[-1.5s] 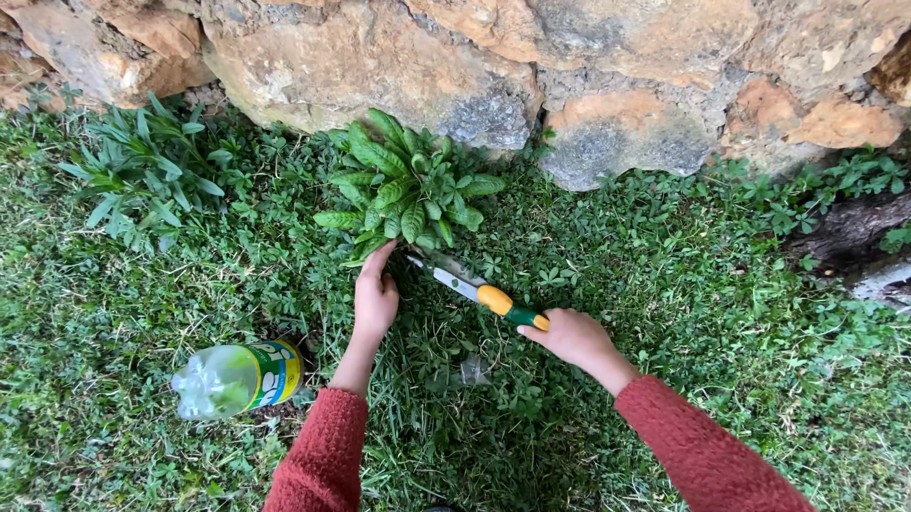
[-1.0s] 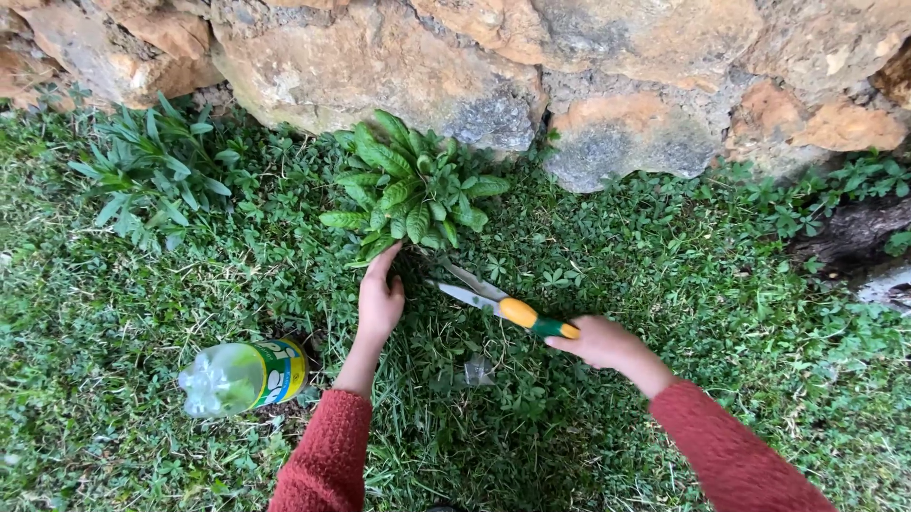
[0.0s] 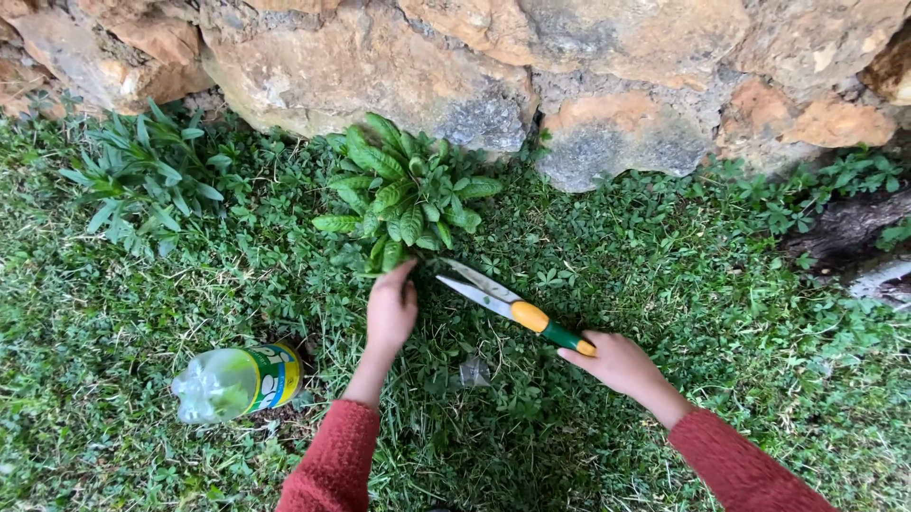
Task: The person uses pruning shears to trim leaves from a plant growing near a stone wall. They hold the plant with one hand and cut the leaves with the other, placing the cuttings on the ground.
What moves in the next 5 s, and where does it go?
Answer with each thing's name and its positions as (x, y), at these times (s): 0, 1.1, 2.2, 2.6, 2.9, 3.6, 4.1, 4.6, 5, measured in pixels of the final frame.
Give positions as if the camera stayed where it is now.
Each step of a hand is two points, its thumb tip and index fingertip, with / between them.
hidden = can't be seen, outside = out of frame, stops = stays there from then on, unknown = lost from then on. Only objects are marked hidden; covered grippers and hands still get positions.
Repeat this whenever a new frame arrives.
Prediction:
green and yellow garden shears: (530, 316) (511, 290) (568, 335) (553, 332) (561, 330) (527, 335) (525, 339) (507, 336) (488, 327)
left hand: (408, 288)/(417, 263) (422, 270)/(428, 239) (452, 307)/(452, 293) (449, 317)/(455, 316) (470, 345)/(459, 322) (448, 369)/(454, 362) (412, 352)/(418, 338) (387, 342)/(395, 327) (390, 336)/(391, 326)
right hand: (565, 356)/(580, 363) (533, 331)/(555, 341) (594, 377)/(616, 392) (577, 378)/(604, 391) (596, 373)/(616, 383) (559, 376)/(584, 382) (561, 369)/(586, 372) (544, 368)/(566, 372) (526, 367)/(540, 369)

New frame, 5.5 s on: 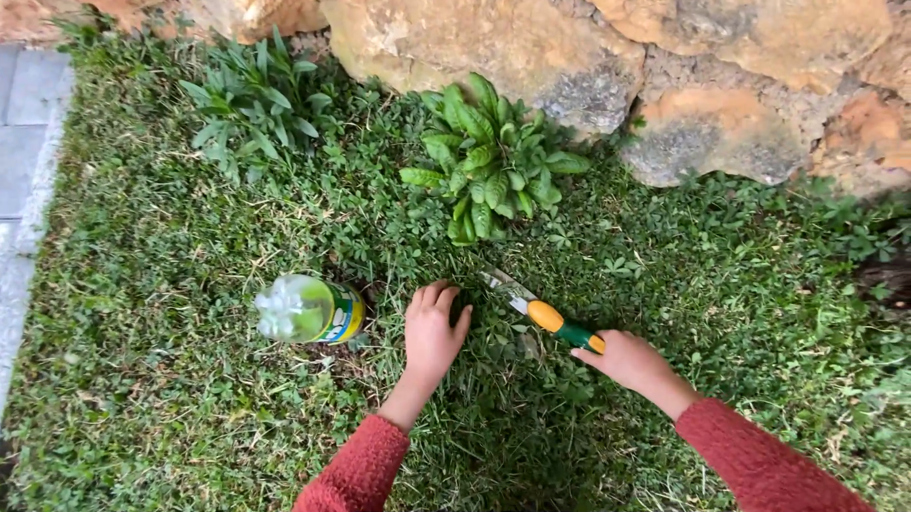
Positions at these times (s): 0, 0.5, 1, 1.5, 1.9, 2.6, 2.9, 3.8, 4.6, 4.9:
green and yellow garden shears: (545, 316) (576, 331) (541, 319) (526, 310) (536, 313) (537, 323) (532, 320) (502, 305) (483, 295) (482, 295)
left hand: (469, 311)/(458, 294) (480, 333)/(479, 329) (481, 360)/(477, 358) (476, 358)/(474, 355) (468, 350)/(468, 348) (434, 344)/(431, 339) stops
right hand: (577, 362)/(597, 363) (622, 370)/(636, 382) (583, 359)/(597, 365) (562, 352)/(581, 346) (581, 352)/(602, 354) (576, 361)/(602, 363) (569, 363)/(594, 361) (535, 347)/(560, 344) (515, 336)/(539, 331) (518, 335)/(542, 326)

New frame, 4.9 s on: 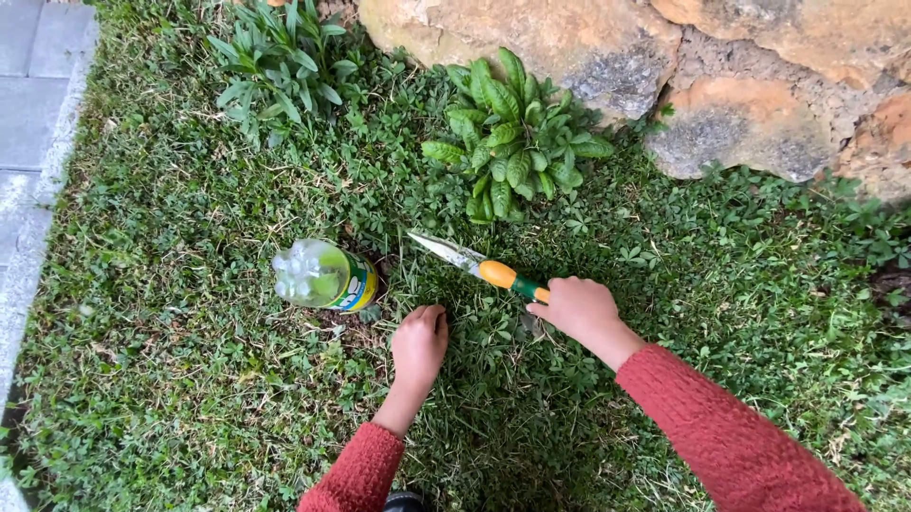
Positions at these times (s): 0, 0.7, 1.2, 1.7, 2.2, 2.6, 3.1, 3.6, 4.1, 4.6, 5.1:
green and yellow garden shears: (497, 273) (575, 302) (544, 289) (531, 278) (525, 272) (517, 265) (512, 261) (527, 270) (572, 303) (553, 293) (546, 287)
left hand: (441, 320)/(442, 317) (455, 319)/(451, 320) (454, 323)/(452, 322) (454, 322)/(453, 321) (453, 320)/(453, 321) (453, 319)/(453, 319) (455, 306)/(457, 303) stops
right hand: (531, 315)/(554, 308) (617, 342)/(631, 357) (575, 326)/(595, 339) (559, 314)/(577, 325) (556, 318)/(578, 318) (546, 312)/(568, 311) (541, 307)/(563, 304) (560, 310)/(576, 319) (610, 340)/(629, 353) (590, 336)/(613, 336) (585, 328)/(610, 329)

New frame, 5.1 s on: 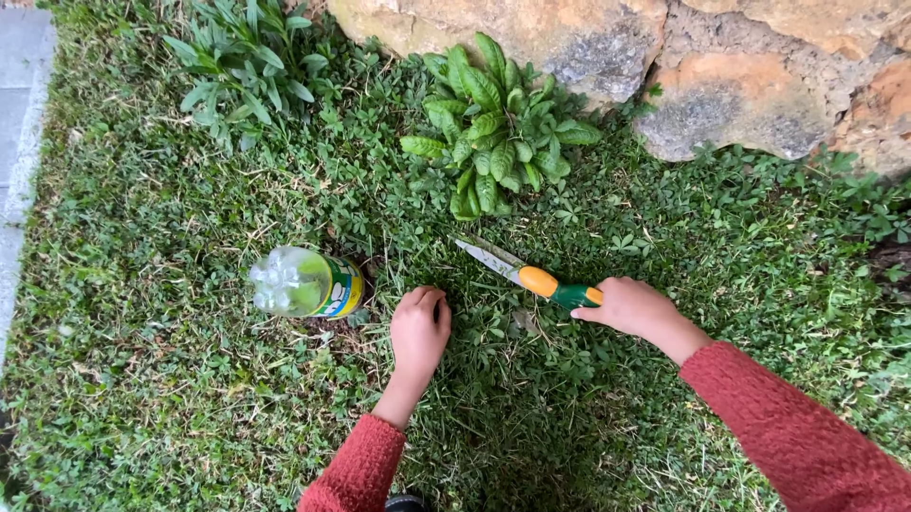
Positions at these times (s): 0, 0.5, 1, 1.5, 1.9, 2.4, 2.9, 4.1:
green and yellow garden shears: (537, 280) (522, 267) (534, 275) (543, 283) (533, 275) (518, 267) (543, 277) (485, 264)
left hand: (441, 304)/(444, 302) (440, 304)/(443, 302) (439, 305)/(442, 302) (439, 306)/(443, 303) (440, 305)/(444, 302) (441, 304)/(444, 302) (436, 306)/(438, 303) (394, 302)/(396, 298)
right hand: (578, 321)/(604, 320) (564, 302)/(587, 301) (572, 314)/(599, 318) (585, 325)/(609, 324) (574, 313)/(598, 311) (558, 308)/(580, 301) (586, 313)/(611, 324) (510, 299)/(541, 299)

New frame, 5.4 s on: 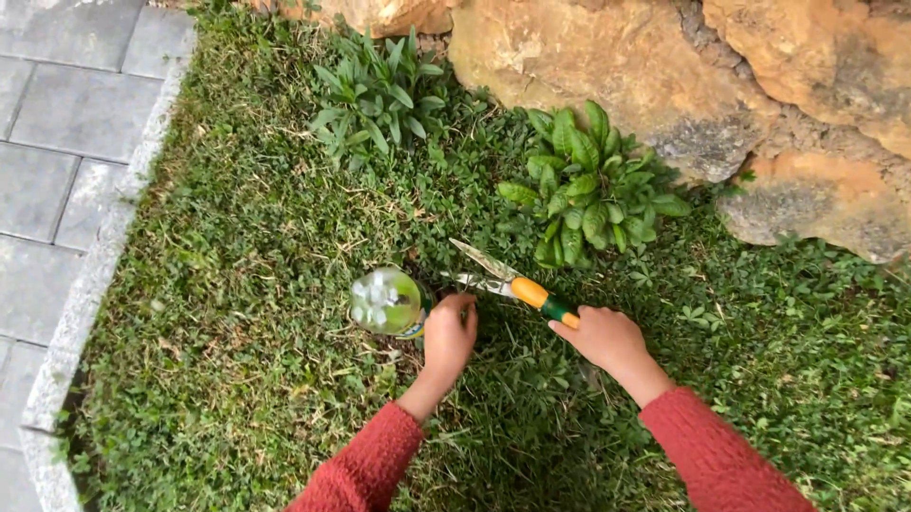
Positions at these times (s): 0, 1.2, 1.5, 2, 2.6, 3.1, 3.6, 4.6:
green and yellow garden shears: (528, 292) (553, 313) (589, 327) (609, 331) (585, 310) (582, 312) (567, 294) (584, 310)
left hand: (470, 309)/(475, 303) (476, 293)/(477, 285) (520, 267)/(518, 228) (524, 253)/(523, 252) (509, 264)/(511, 260) (502, 261)/(506, 257) (506, 263)/(508, 258) (510, 257)/(502, 230)
right hand: (548, 326)/(581, 326) (577, 355)/(607, 352) (614, 373)/(638, 380) (636, 380)/(656, 402) (609, 348)/(627, 369) (611, 360)/(630, 376) (590, 332)/(608, 353) (613, 349)/(631, 365)

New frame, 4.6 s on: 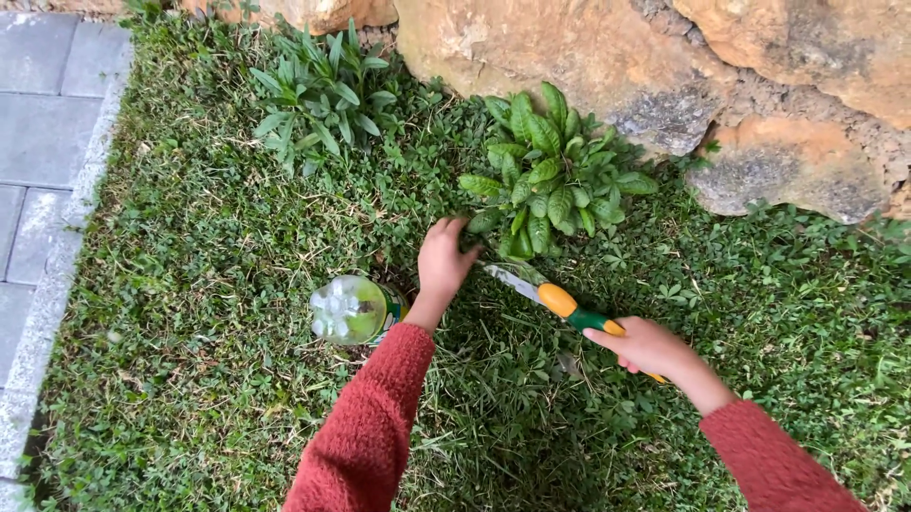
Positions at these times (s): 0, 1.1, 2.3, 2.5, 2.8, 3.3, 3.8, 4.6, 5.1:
green and yellow garden shears: (557, 300) (510, 266) (561, 321) (546, 315) (513, 290) (486, 272) (470, 255) (451, 256) (450, 254)
left hand: (478, 251)/(468, 225) (454, 251)/(453, 244) (418, 252)/(423, 229) (411, 251)/(419, 235) (410, 246)/(413, 235) (403, 226)/(408, 219) (384, 220)/(391, 213) (372, 224)/(378, 221) (405, 257)/(409, 223)
right hand: (587, 337)/(607, 351) (529, 304)/(557, 316) (596, 361)/(618, 364) (577, 351)/(600, 352) (537, 325)/(565, 325) (513, 303)/(546, 297) (487, 287)/(520, 291) (468, 287)/(499, 292) (474, 281)/(502, 289)

